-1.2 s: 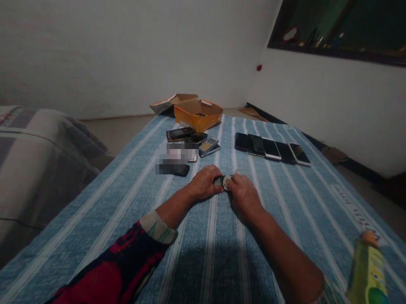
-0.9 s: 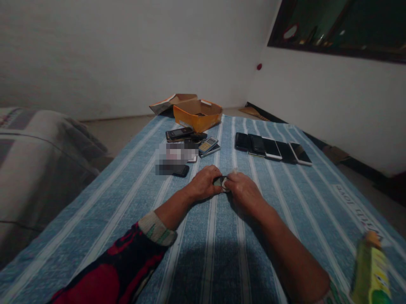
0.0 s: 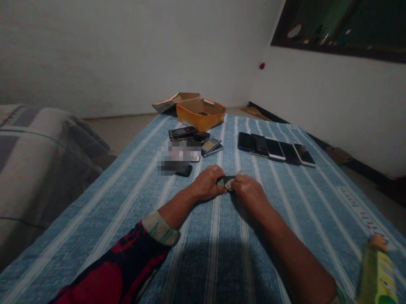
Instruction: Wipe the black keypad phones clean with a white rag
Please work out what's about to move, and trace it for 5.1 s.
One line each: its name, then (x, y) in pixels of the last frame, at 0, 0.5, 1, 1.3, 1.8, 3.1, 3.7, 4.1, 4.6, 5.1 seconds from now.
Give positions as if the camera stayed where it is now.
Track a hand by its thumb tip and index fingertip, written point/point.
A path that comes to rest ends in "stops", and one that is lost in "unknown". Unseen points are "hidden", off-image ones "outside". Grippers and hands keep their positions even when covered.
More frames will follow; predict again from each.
white rag: (230, 184) (231, 178) (230, 176) (226, 177) (227, 177) (242, 179) (238, 184) (233, 184) (231, 186) (238, 175)
left hand: (227, 190)/(225, 185) (226, 190)/(225, 184) (225, 189)/(225, 184) (225, 189)/(223, 185) (225, 189)/(223, 184) (230, 184)/(228, 175) (232, 173)/(228, 179) (229, 170)/(223, 178) (230, 167)/(222, 179) (233, 176)/(231, 162)
right hand: (234, 187)/(232, 191) (236, 180)/(233, 183) (233, 179)/(231, 182) (230, 179)/(228, 182) (231, 180)/(229, 183) (243, 175)/(239, 169) (244, 170)/(232, 171) (235, 187)/(229, 179) (239, 190)/(230, 186) (241, 177)/(233, 172)

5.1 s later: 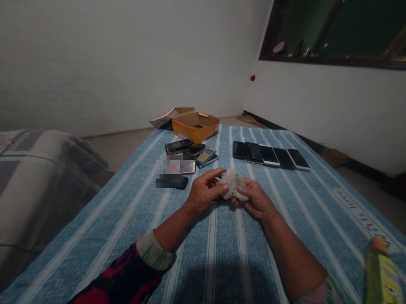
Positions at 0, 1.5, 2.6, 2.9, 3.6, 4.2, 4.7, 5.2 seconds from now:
white rag: (233, 185) (232, 189) (229, 193) (239, 182) (229, 192) (227, 190) (226, 185) (222, 192)
left hand: (229, 187)/(226, 172) (226, 188)/(227, 187) (225, 187)/(224, 191) (224, 186)/(226, 184) (225, 200)/(223, 194) stops
right hand: (236, 188)/(229, 183) (238, 183)/(234, 182) (228, 192)/(229, 186) (237, 183)/(237, 177) (233, 194)/(228, 200) (229, 193)/(228, 195) (229, 189)/(227, 192) (225, 190)/(224, 192)

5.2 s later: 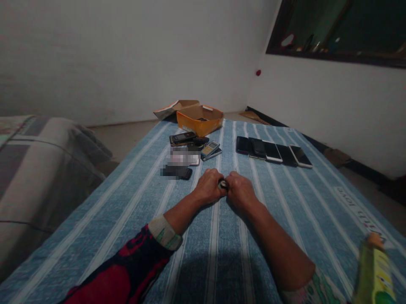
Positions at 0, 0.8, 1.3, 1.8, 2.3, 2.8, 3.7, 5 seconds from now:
white rag: (224, 183) (222, 183) (230, 180) (231, 184) (226, 185) (236, 181) (229, 178) (228, 175)
right hand: (227, 181)/(225, 184) (226, 182)/(224, 184) (234, 183)/(231, 184) (235, 185)/(231, 186) (233, 186)/(229, 187) (241, 182)/(236, 184) (232, 180)/(230, 183) (234, 176)/(230, 178)

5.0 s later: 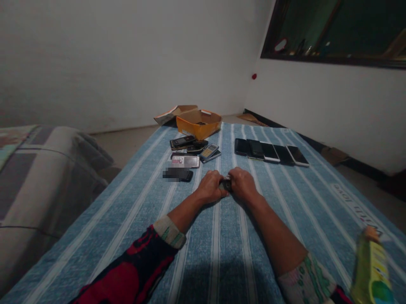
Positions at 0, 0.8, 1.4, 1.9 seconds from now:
white rag: (228, 177) (229, 178) (229, 185) (241, 173)
right hand: (234, 177)/(230, 179) (234, 180)/(231, 181) (231, 185)/(230, 185) (243, 171)/(239, 172)

